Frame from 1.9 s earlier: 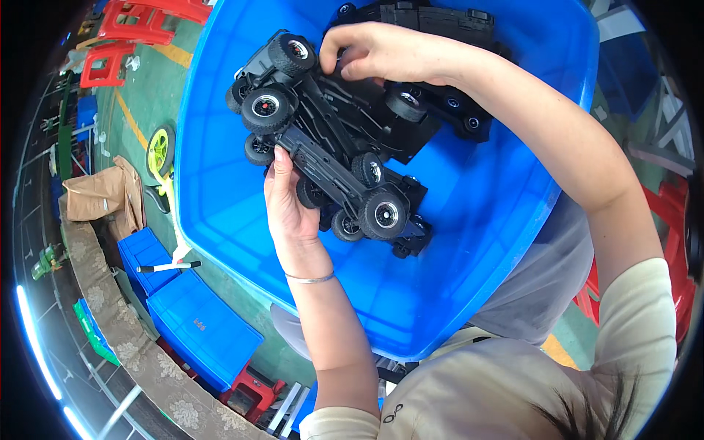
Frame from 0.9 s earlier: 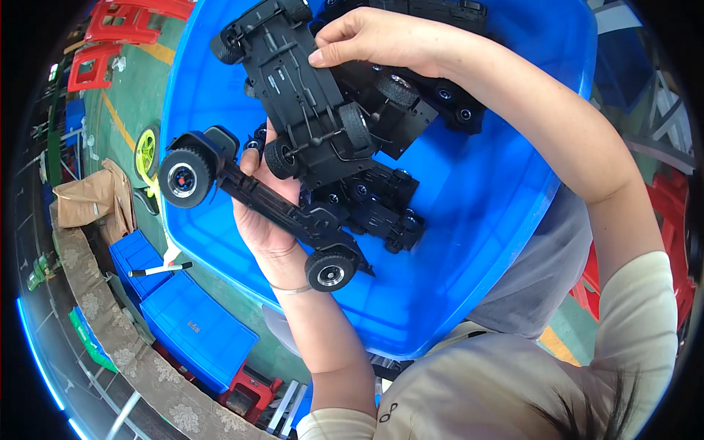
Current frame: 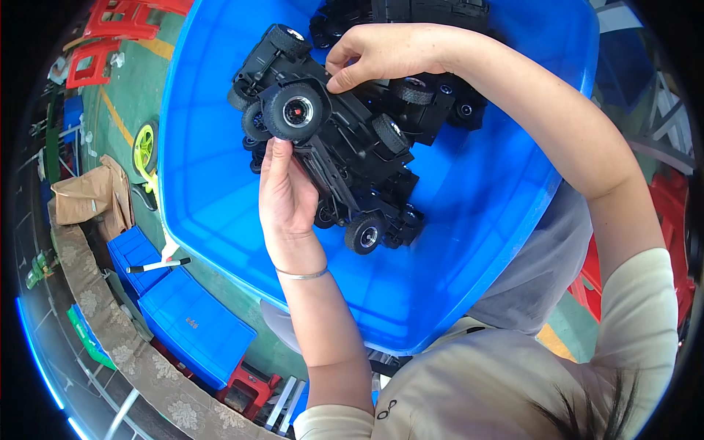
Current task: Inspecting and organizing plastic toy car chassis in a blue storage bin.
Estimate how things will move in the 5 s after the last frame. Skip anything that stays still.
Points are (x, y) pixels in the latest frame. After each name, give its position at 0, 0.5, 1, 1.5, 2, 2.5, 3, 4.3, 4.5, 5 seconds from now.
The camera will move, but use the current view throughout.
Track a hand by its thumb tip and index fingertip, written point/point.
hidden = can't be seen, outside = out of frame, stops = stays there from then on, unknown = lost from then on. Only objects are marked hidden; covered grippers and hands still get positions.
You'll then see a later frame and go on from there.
black toy car chassis: (324, 170) (341, 158) (409, 169) (417, 172) stops
black toy car chassis: (339, 108) (365, 42) (342, 38) (343, 42) (344, 69) (388, 166) (387, 168) (390, 180) stops
black toy car chassis: hidden hidden hidden hidden hidden hidden hidden (278, 91) (281, 91) (306, 96)
left hand: (271, 136)/(283, 125) (308, 135)/(323, 129) (398, 148)/(392, 158) (371, 138)/(372, 142) (295, 67)/(309, 64) (369, 153)/(370, 158) (365, 159)/(356, 160) (290, 79)/(302, 59) (288, 77)/(302, 58) (286, 85)/(311, 71)
right hand: (323, 88)/(346, 89) (365, 23)/(345, 24) (348, 22)/(330, 23) (348, 27)/(334, 30) (341, 40)/(335, 46) outside (437, 7)/(435, 1) (338, 34)/(342, 40) (339, 36)/(342, 41) (345, 20)/(346, 26)

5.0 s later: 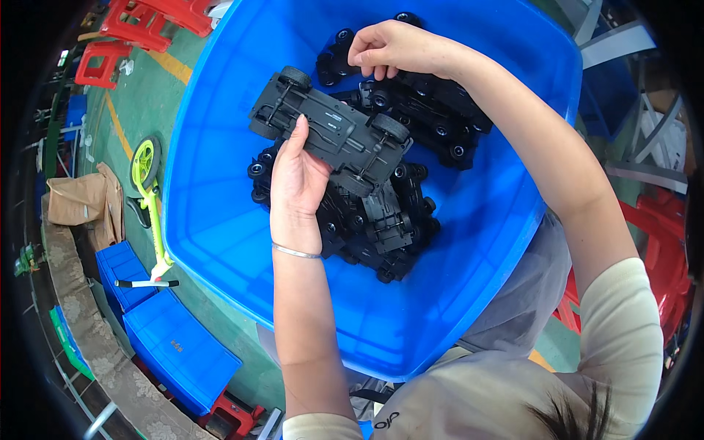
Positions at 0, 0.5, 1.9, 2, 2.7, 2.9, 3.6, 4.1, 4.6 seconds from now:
black toy car chassis: (330, 130) (366, 195) (376, 206) stops
black toy car chassis: (438, 141) (438, 141) (405, 164) (408, 146) (433, 72) (426, 71) (437, 69) (440, 64) (311, 135)
left hand: (300, 117)/(322, 105) (349, 186)/(354, 182) (376, 153)/(382, 154) (371, 142)/(379, 144) (347, 78)/(365, 81) (349, 75)/(360, 75) (351, 79)/(361, 79) (347, 86)/(358, 87) (279, 127)/(280, 136)
right hand: (358, 60)/(357, 65) (368, 27)/(365, 31) (374, 43)/(374, 40) (375, 44)/(375, 40) outside/(356, 6) outside/(360, 11) (373, 2)/(356, 13) (370, 10)/(354, 21) (370, 14)/(363, 25)

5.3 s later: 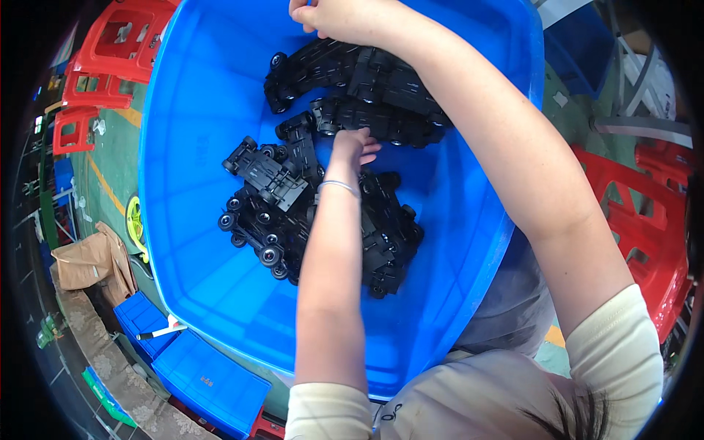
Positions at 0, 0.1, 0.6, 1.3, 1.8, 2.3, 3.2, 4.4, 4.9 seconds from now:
black toy car chassis: (376, 119) (371, 120) (322, 130) (348, 110) (376, 89) (369, 92) (256, 199) stops
black toy car chassis: hidden hidden (411, 137) (411, 137) (411, 137) (411, 137) (411, 137) (346, 151) (348, 149)
left hand: (362, 126)/(365, 131) (363, 122)/(363, 128) (320, 140)/(314, 148) (340, 124)/(335, 129) (385, 98)/(378, 104) (385, 98)/(382, 96) (237, 198)/(222, 204) (336, 165)/(333, 154) (335, 161)/(332, 151)
right hand: (300, 10)/(302, 15) (294, 12)/(297, 16) (297, 37)/(295, 35) (305, 4)/(305, 11) (305, 4)/(308, 11) (314, 9)/(313, 16) (304, 16)/(303, 21) (309, 26)/(312, 27) (313, 26)/(316, 27)

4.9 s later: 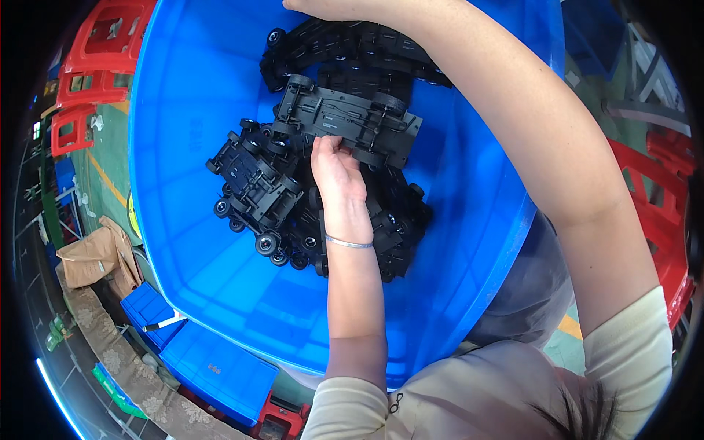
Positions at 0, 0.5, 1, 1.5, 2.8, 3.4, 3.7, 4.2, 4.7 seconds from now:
black toy car chassis: (347, 120) (355, 121) (374, 137) (388, 134) (388, 134) (388, 134) (388, 134) (388, 134) hidden
black toy car chassis: (365, 82) (365, 82) (365, 82) (365, 82) (358, 108) (429, 169) stops
black toy car chassis: hidden hidden hidden hidden hidden (402, 41) (395, 47) (406, 68) (370, 102)
left hand: (336, 136)/(332, 125) (350, 138)/(346, 129) (383, 148)/(376, 144) (387, 108)/(384, 108) (338, 117)/(340, 119) (386, 111)/(380, 112) (401, 51)/(396, 55) (388, 68)/(390, 73) (353, 105)/(357, 105)

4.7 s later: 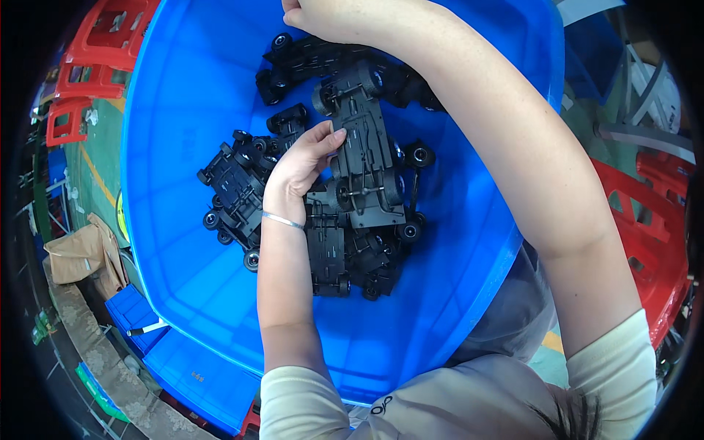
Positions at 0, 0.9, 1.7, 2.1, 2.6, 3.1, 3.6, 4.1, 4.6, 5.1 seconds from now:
black toy car chassis: (363, 145) (210, 193) (175, 290) (190, 275) (175, 269) (219, 177) (342, 196) (357, 151) (366, 148) (366, 148)
black toy car chassis: hidden (363, 100) (289, 103) (291, 104) (296, 100) (295, 97) (375, 181) hidden hidden hidden
left hand: (344, 129)/(349, 128) (261, 115)/(276, 90) (203, 197)/(218, 196) (205, 201)/(218, 198) (209, 193)/(226, 188) (218, 153)/(232, 125) (324, 166)/(326, 170) (338, 138)/(322, 131) (314, 39)/(323, 47) (314, 70)/(325, 76)
right hand: (310, 1)/(313, 6) outside/(258, 18) outside/(226, 23) outside/(233, 21) outside/(245, 29) (229, 5)/(247, 37) (247, 29)/(280, 18) outside outside outside

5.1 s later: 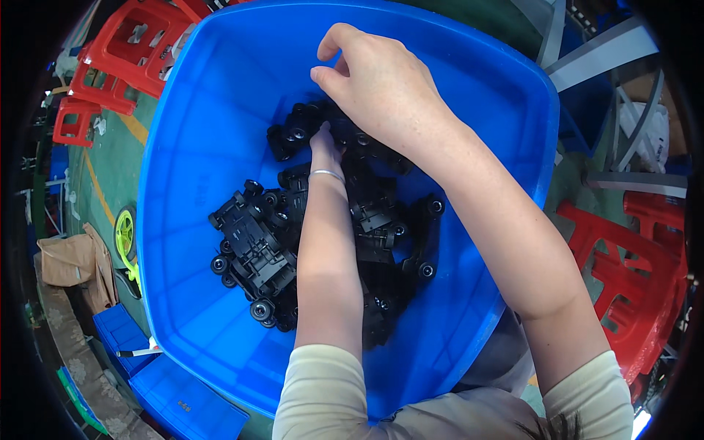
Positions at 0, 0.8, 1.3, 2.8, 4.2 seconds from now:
black toy car chassis: (336, 126) (237, 374) (261, 429) (307, 271) (286, 261)
black toy car chassis: hidden (309, 114) (302, 93) (302, 95) (317, 103)
left hand: (328, 125)/(338, 131) (301, 186)/(307, 165) (260, 223)/(280, 191) (235, 216)/(258, 191) (231, 217)/(255, 206)
right hand: (328, 72)/(337, 57) (307, 108)/(304, 104) (321, 75)/(312, 71) (322, 66)/(320, 70) (325, 72)/(324, 78)

